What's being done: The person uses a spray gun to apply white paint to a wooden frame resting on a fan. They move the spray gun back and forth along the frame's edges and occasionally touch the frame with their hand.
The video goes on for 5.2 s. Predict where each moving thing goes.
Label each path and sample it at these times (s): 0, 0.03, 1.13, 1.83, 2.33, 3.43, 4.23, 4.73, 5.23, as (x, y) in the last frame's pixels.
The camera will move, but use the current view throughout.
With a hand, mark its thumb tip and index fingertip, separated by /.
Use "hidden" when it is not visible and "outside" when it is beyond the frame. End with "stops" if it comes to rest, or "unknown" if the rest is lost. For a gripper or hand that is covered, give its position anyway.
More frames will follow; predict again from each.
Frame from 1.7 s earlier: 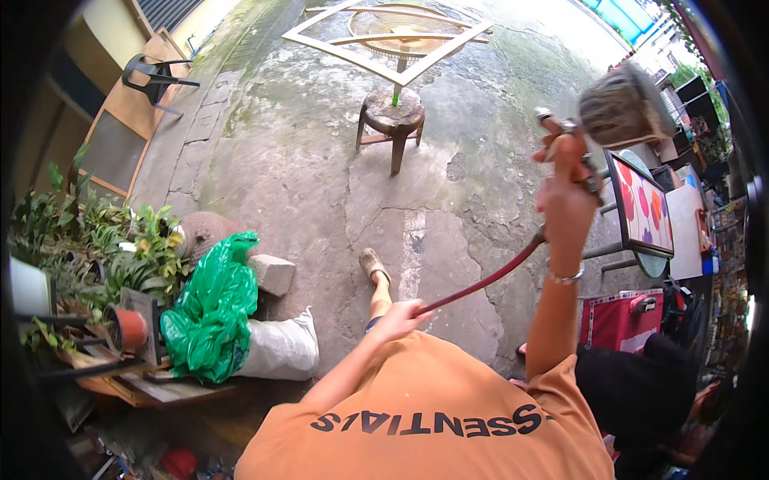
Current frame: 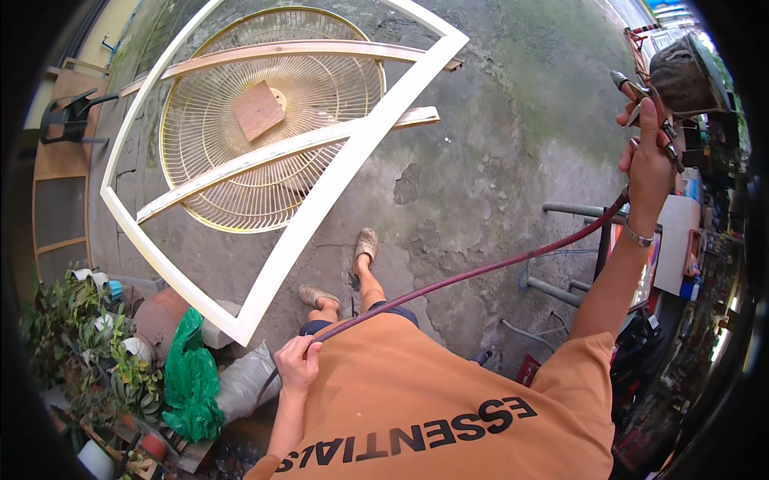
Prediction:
metal spray gun with paint cup: (667, 96) (663, 93) (614, 86) (495, 245) (603, 164) (415, 337) (420, 355) (332, 425) (398, 420)
red air hose: (475, 272) (476, 271) (445, 282) (373, 373) (367, 353) (318, 412) (294, 417) (269, 427) (267, 414)
left hand: (321, 340)/(313, 344) (320, 339)/(312, 345) (302, 342)/(291, 355) (264, 362)/(253, 375) (269, 371)/(261, 384) (235, 386)/(230, 398) (214, 381)/(213, 393) (202, 379)/(201, 388) (202, 379)/(201, 389)
right hand: (642, 100)/(628, 95) (639, 99)/(624, 94) (591, 98)/(576, 96) (451, 315)/(452, 288) (546, 174)/(541, 155) (382, 359)/(384, 336) (390, 374)/(392, 343) (305, 447)/(320, 433) (358, 396)/(372, 372)

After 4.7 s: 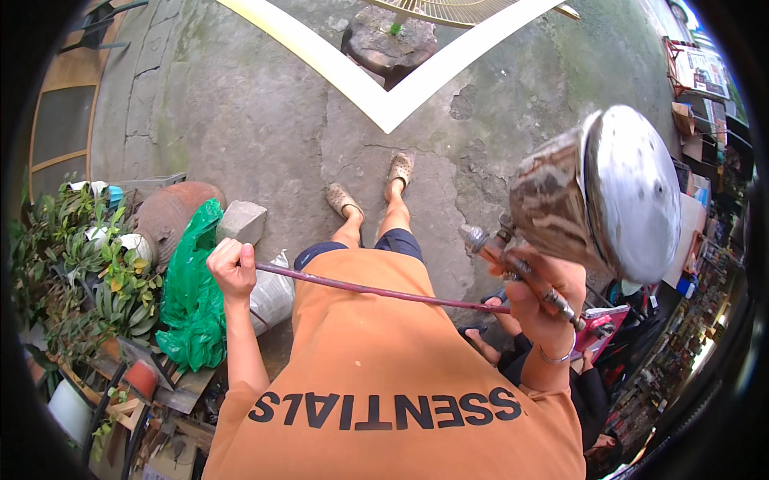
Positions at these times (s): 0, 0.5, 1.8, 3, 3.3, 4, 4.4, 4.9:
metal spray gun with paint cup: (559, 222) (663, 157) (617, 178) (659, 38) (669, 27) (663, 17) (673, 22) (656, 66)
red air hose: (384, 292) (411, 249) (391, 285) (582, 133) (600, 102) (608, 115) (603, 117) (529, 201)
left hand: (248, 241)/(239, 262) (247, 244)/(237, 265) (231, 240)/(225, 261) (383, 200)/(364, 227) (423, 182)/(404, 208) (414, 176)/(398, 201) (415, 188)/(398, 212) (343, 216)/(332, 235)
right hand: (500, 283)/(509, 264) (619, 148)/(616, 133) (573, 211)/(561, 193) (644, 39)/(633, 36) (655, 21)/(645, 18) (651, 19)/(640, 16) (659, 20)/(649, 18) (644, 96)/(627, 87)

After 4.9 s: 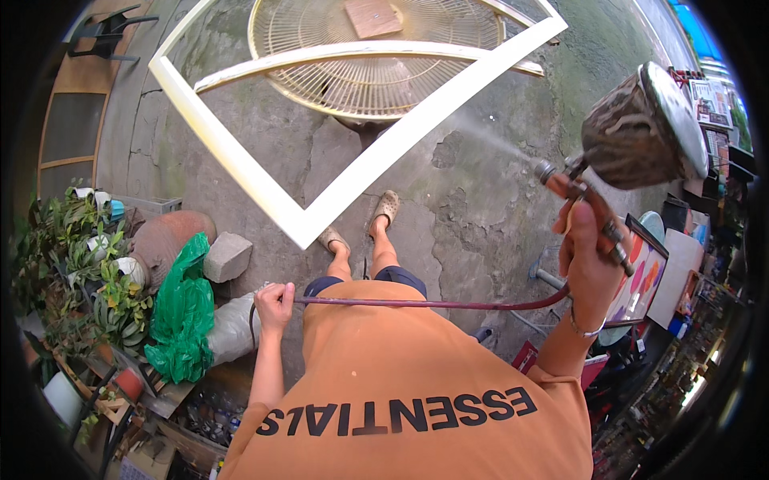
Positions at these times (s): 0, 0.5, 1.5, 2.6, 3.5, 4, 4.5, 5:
metal spray gun with paint cup: (613, 156) (458, 314) (607, 271) (637, 256) (681, 322) (521, 391) (499, 359) (497, 357)
red air hose: (433, 304) (347, 332) (446, 328) (504, 303) (446, 344) (367, 382) (357, 368) (350, 364)
white wooden frame: (421, 116) (421, 116) (445, 102) (455, 172) (446, 171) stops
round wire fan grille turntable: (375, 36) (375, 36) (378, 23) (379, 22) (365, 63) stops
long brown wooden slat: (511, 12) outside outside (307, 8) (225, 160) stops
short white-stained wooden slat: (367, 49) (367, 49) (374, 50) (434, 53) (429, 131) stops
left hand: (291, 283)/(283, 298) (275, 296)/(269, 308) (283, 114)/(303, 104) (406, 126)/(433, 108) (326, 285)/(325, 301) (271, 308)/(266, 320) (262, 311)/(258, 322) (256, 307)/(252, 321)
right hand: (579, 203)/(567, 185) (394, 380)/(416, 351) (567, 292)/(552, 265) (608, 273)/(592, 246) (652, 319)/(645, 293) (467, 407)/(469, 384) (448, 370)/(452, 355) (445, 371)/(448, 358)

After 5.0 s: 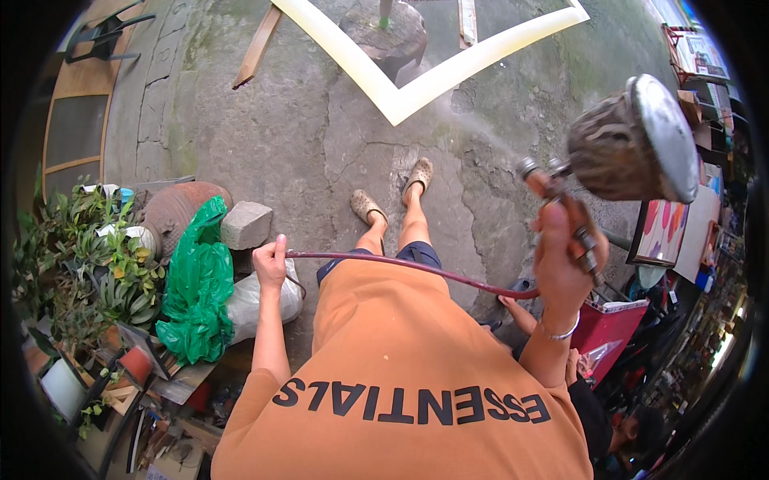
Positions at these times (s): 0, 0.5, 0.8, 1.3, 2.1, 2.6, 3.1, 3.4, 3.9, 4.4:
metal spray gun with paint cup: (601, 166) (586, 145) (630, 112) (662, 71) (661, 82) (679, 66) (660, 92) (643, 116) (668, 87) (637, 126)
red air hose: (408, 264) (419, 255) (462, 236) (543, 191) (551, 195) (576, 156) (529, 209) (501, 236) (524, 202) (465, 245)
left hand: (282, 235)/(277, 257) (291, 238)/(285, 260) (313, 240)/(305, 262) (368, 237)/(355, 259) (375, 209)/(361, 228) (401, 217)/(389, 237) (353, 221)/(336, 244) (339, 225)/(323, 248) (356, 239)/(343, 257) (312, 233)/(301, 252)
right hand: (548, 205)/(545, 194) (535, 191)/(537, 187) (590, 141)/(586, 131) (639, 81)/(631, 76) (647, 98)/(633, 92) (659, 61)/(651, 59) (641, 108)/(629, 101) (619, 147)/(605, 139) (642, 90)/(636, 84) (607, 149)/(593, 139)

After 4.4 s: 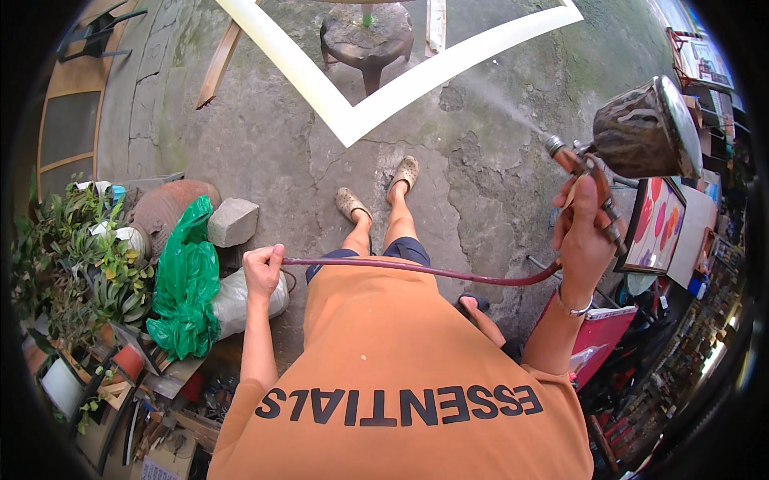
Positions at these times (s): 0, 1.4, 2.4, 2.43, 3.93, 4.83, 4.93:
metal spray gun with paint cup: (622, 150) (557, 170) (651, 50) (654, 49) (518, 211) (664, 78) (671, 78)
red air hose: (421, 269) (365, 289) (503, 213) (507, 208) (373, 293) (518, 192) (526, 180)
left hand: (282, 244)/(273, 261) (260, 248)/(253, 264) (332, 248)/(322, 265) (335, 248)/(326, 264) (288, 255)/(279, 271) (356, 233)/(348, 247) (364, 229)/(358, 239)
right hand: (583, 176)/(569, 162) (487, 230)/(486, 209) (627, 56)/(614, 55) (631, 54)/(617, 52) (449, 289)/(454, 273) (640, 76)/(631, 70) (647, 73)/(637, 69)

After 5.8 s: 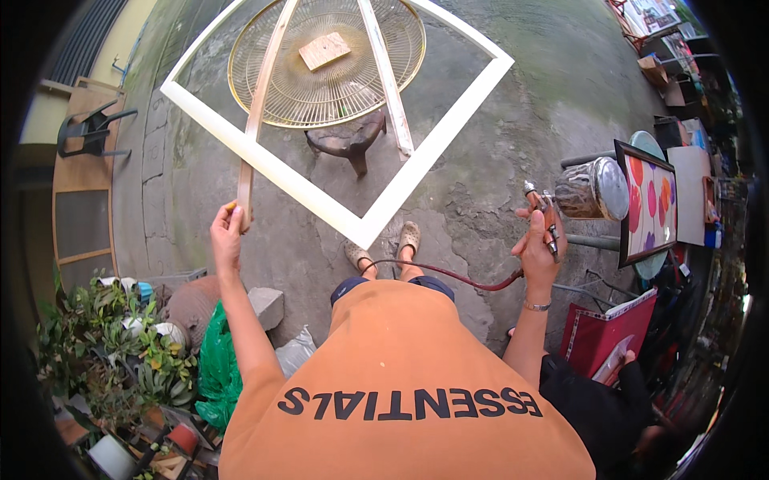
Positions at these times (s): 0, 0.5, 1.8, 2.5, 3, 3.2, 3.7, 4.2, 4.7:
metal spray gun with paint cup: (574, 198) (573, 225) (584, 162) (610, 109) (547, 96) (573, 68) (612, 59) (579, 92) (577, 72)
red air hose: (445, 271) (444, 287) (510, 252) (459, 275) (442, 292) (475, 257) (507, 197) (477, 245) (488, 224)
white wooden frame: (435, 142) (459, 132) (390, 130) stops
long brown wooden slat: (257, 106) (279, 93) (368, 82) stops
short white-stained wooden slat: (384, 70) (391, 47) outside hidden hidden hidden hidden hidden hidden
left hand: (237, 208)/(240, 202) (302, 216)/(300, 213) (504, 181)/(503, 194) (336, 290)/(336, 306) (313, 306)/(310, 326) (337, 304)/(333, 325) (370, 278)/(367, 303) (330, 282)/(323, 303) (347, 281)/(341, 302)
right hand: (538, 209)/(532, 196) (539, 235)/(528, 220) (550, 187)/(542, 174) (583, 125)/(574, 122) (528, 133)/(516, 133) (557, 85)/(545, 89) (590, 60)/(583, 63) (564, 112)/(549, 115) (559, 86)/(551, 89)

